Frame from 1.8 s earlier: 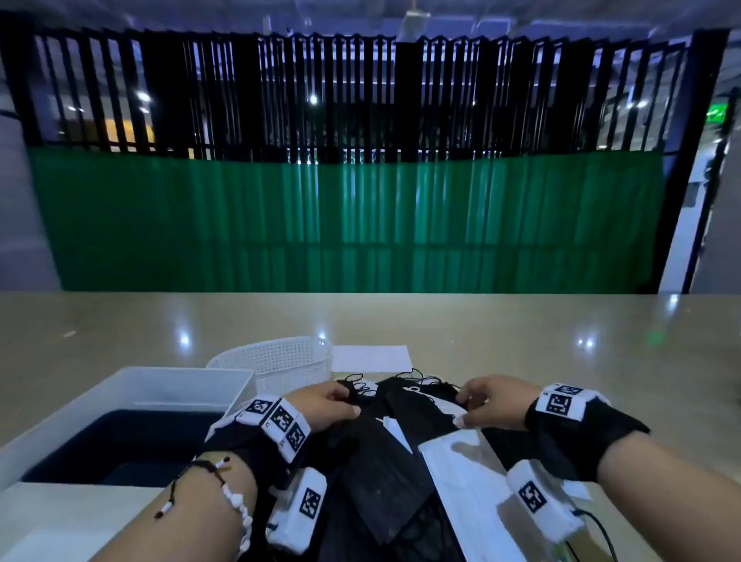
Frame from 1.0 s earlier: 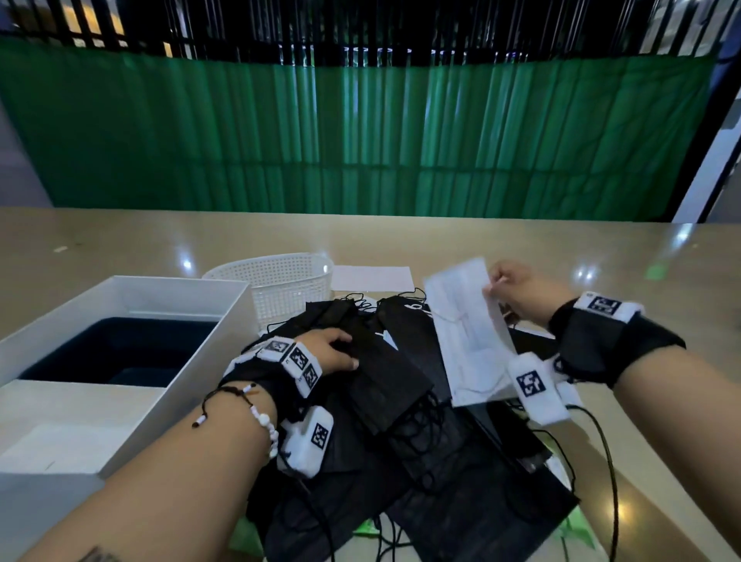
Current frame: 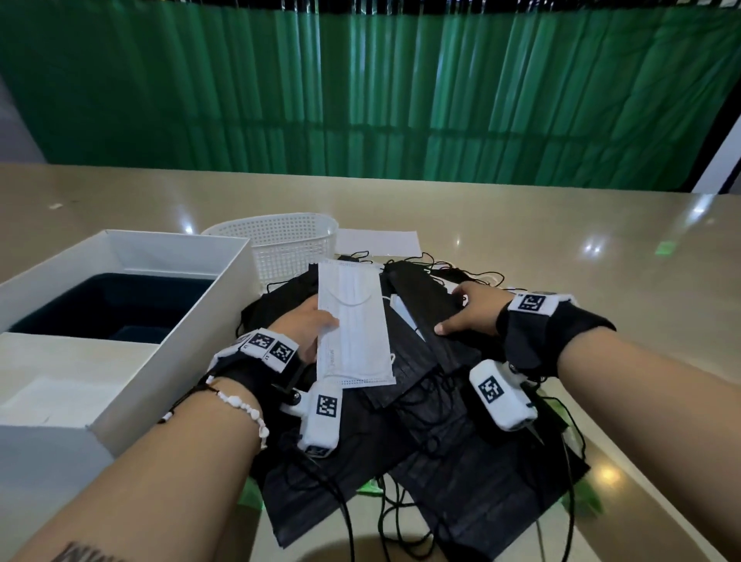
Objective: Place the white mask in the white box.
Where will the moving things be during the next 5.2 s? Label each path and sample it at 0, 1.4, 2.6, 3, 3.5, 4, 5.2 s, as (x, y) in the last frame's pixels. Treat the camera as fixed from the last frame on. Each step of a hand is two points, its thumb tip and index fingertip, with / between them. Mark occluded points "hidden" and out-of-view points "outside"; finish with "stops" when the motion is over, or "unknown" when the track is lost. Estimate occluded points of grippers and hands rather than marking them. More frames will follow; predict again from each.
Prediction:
white face mask: (353, 324) (348, 295) (384, 258) (392, 283) (392, 252) (193, 181) (65, 374)
bluish-white face mask: (404, 314) (416, 304) (385, 254) (393, 280) (393, 250) (175, 179) (35, 381)
left hand: (333, 328)/(344, 302) (337, 292)/(344, 270) (372, 258)/(377, 223) (375, 278)/(358, 224) (382, 250)/(379, 181) outside outside
right hand: (435, 327)/(452, 300) (414, 279)/(419, 274) (425, 215)/(420, 233) (421, 238)/(428, 211) (411, 196)/(426, 206) (267, 123)/(248, 144) (105, 327)/(119, 325)

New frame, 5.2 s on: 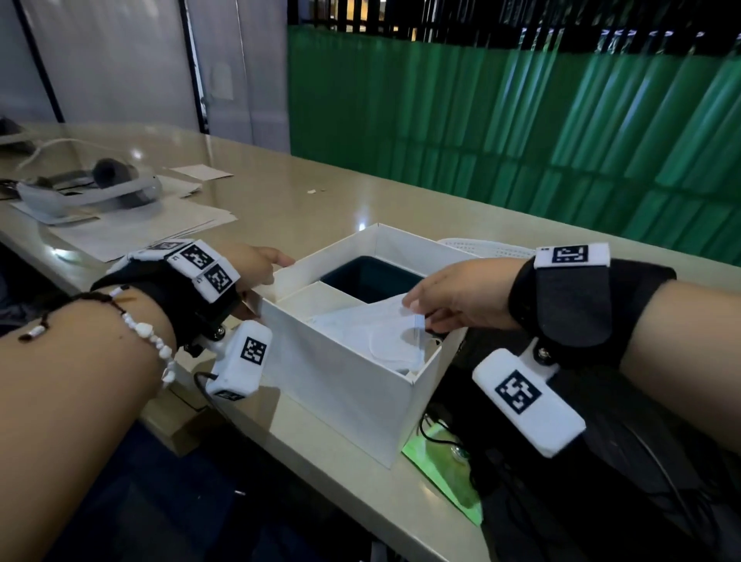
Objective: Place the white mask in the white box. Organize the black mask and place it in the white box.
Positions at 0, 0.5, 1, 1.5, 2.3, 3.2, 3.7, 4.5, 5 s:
white face mask: (373, 331) (368, 344) stops
first bunch of black masks: hidden hidden hidden hidden (626, 425) (569, 404) (598, 379) (589, 425) (573, 430)
black face mask: hidden hidden hidden hidden (688, 395) (645, 404) (739, 355) (613, 424) hidden
left hand: (258, 280)/(294, 269) (261, 278)/(293, 264) (271, 278)/(283, 264) (546, 205)/(519, 203) (508, 358)/(497, 341) (544, 363)/(555, 350) (577, 343)/(596, 325) (549, 351)/(602, 383) (552, 402)/(551, 368)
right hand: (411, 307)/(407, 307) (408, 335)/(402, 342) (413, 308)/(406, 314) (592, 286)/(578, 288) (712, 430)/(711, 436) (619, 422)/(635, 423) outside/(731, 350) (641, 431)/(620, 416) (636, 415)/(649, 409)

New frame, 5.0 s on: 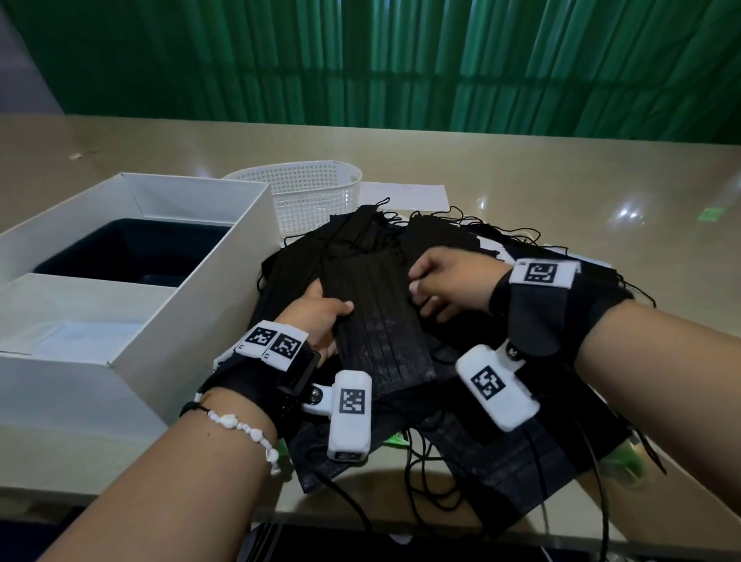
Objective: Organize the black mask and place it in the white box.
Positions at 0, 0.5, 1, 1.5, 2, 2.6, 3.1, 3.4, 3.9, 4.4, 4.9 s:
first bunch of black masks: (377, 322) (377, 327) (378, 328) (379, 331) (378, 332) (376, 331) (388, 331) (376, 297) (416, 241) (441, 304) (433, 317)
black face mask: (440, 241) (440, 241) (440, 241) (431, 269) (460, 209) (421, 248) (392, 328) hidden hidden hidden hidden
left hand: (351, 306)/(348, 274) (351, 308)/(348, 275) (352, 308)/(349, 274) (353, 310)/(352, 277) (353, 313)/(350, 279) (354, 311)/(353, 276) (360, 280)/(362, 288) (352, 278)/(353, 252) (367, 228)/(372, 208) (342, 283)/(340, 283) (362, 297)/(350, 308)
right hand: (411, 289)/(415, 281) (466, 269)/(489, 275) (457, 241)/(478, 261) (437, 262)/(464, 273) (463, 193)/(465, 198) (430, 223)/(416, 218) (399, 304)/(398, 298) (404, 286)/(417, 277) (462, 271)/(465, 262) (490, 295)/(490, 293) (484, 308)/(488, 297)

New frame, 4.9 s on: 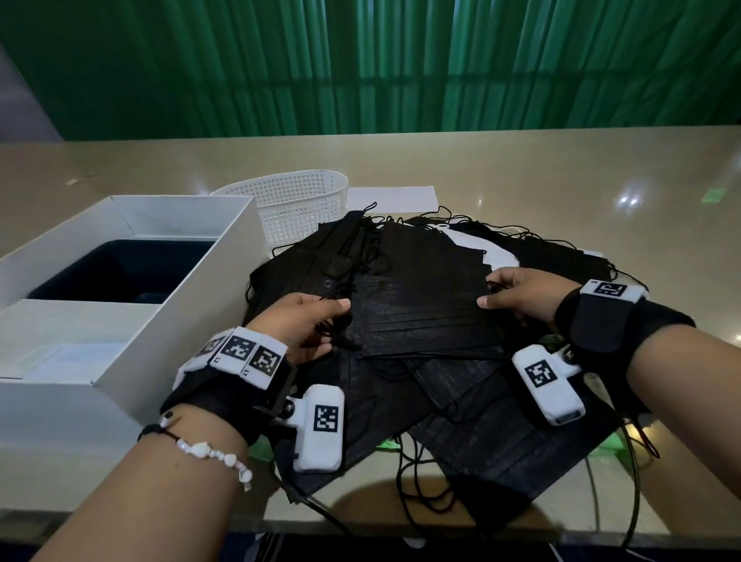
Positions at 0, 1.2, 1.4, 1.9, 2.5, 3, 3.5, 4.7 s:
first bunch of black masks: (423, 316) (406, 317) (413, 290) (417, 286) (280, 188) (114, 210) (137, 267) hidden
left hand: (349, 301)/(337, 312) (313, 271)/(327, 271) (300, 267)/(324, 250) (311, 253)/(325, 236) (170, 37)/(189, 40) outside (70, 206)/(63, 219) (325, 237)/(313, 248)
right hand: (473, 304)/(477, 293) (491, 293)/(499, 296) (517, 247)/(529, 252) (518, 248)/(519, 238) (395, 199)/(381, 187) (216, 204)/(195, 209) (206, 210)/(204, 236) (484, 255)/(484, 269)

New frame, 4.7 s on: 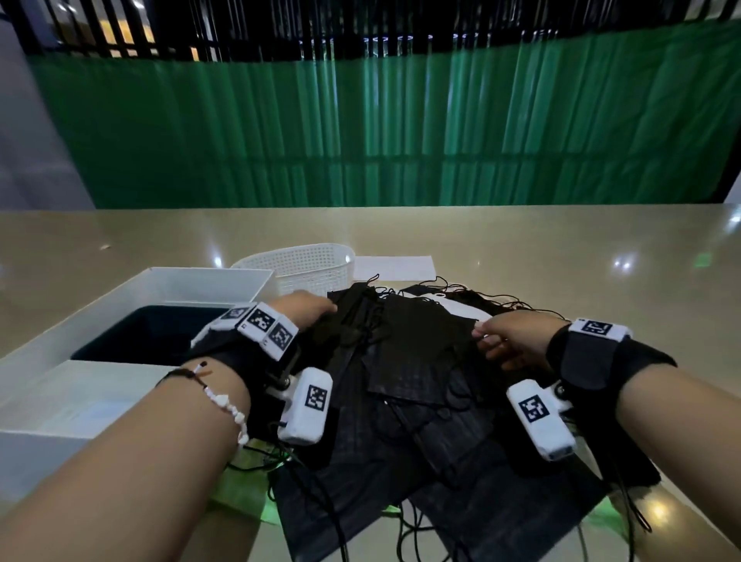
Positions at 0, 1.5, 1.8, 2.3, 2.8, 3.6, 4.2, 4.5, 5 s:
second bunch of black masks: (342, 342) (345, 317) (379, 312) (414, 371) (396, 380) (406, 384) (415, 399) (406, 395) (396, 390)
black face mask: (417, 348) (434, 305) (448, 347) (490, 340) (412, 372) (406, 384) hidden hidden hidden
left hand: (335, 309)/(323, 317) (339, 275)/(338, 282) (366, 282)/(346, 244) (376, 340)/(378, 348) (352, 334)/(344, 324) (388, 365)/(361, 325) (376, 354)/(336, 334) (376, 349)/(337, 325) (370, 369)/(346, 317)
right hand: (475, 327)/(475, 339) (457, 301)/(446, 301) (468, 334)/(453, 333) (508, 329)/(501, 325) (431, 339)/(431, 339) (418, 362)/(431, 355) (422, 358)/(418, 347) (408, 363)/(406, 353) (400, 335)/(401, 352)

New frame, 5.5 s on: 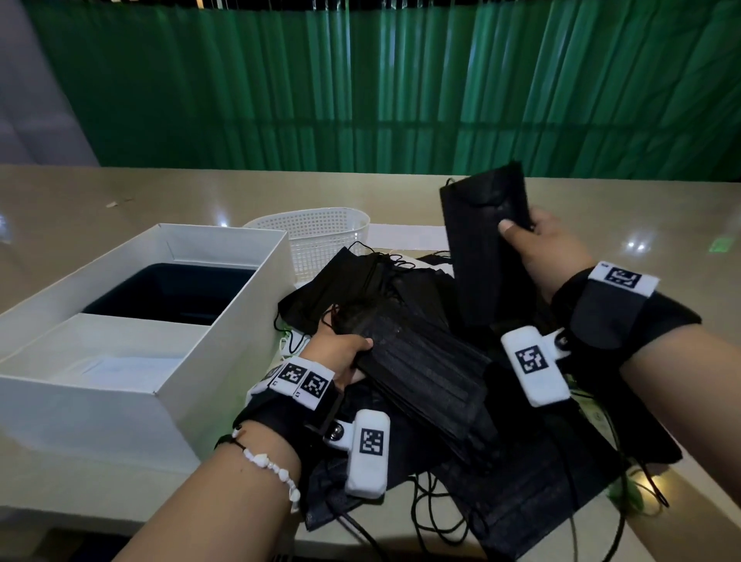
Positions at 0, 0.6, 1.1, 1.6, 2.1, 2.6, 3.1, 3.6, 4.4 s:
second bunch of black masks: (423, 373) (402, 357) (420, 361) (421, 317) (426, 362) (420, 359) (408, 337) (390, 351) (220, 186)
black face mask: (489, 246) (404, 355) hidden hidden hidden hidden hidden hidden hidden
left hand: (371, 343)/(349, 304) (334, 289)/(342, 295) (370, 338)/(330, 278) (368, 308)/(308, 258) (380, 348)/(327, 279) (320, 324)/(299, 296) (317, 288)/(314, 249) (319, 279)/(317, 258) (84, 97)/(89, 101)
right hand: (492, 219)/(489, 216) (412, 325)/(410, 324) (422, 317)/(423, 303) (461, 314)/(450, 303) (472, 354)/(461, 318) (469, 340)/(472, 338) (465, 351)/(474, 346) (476, 353)/(475, 349) (360, 202)/(363, 183)

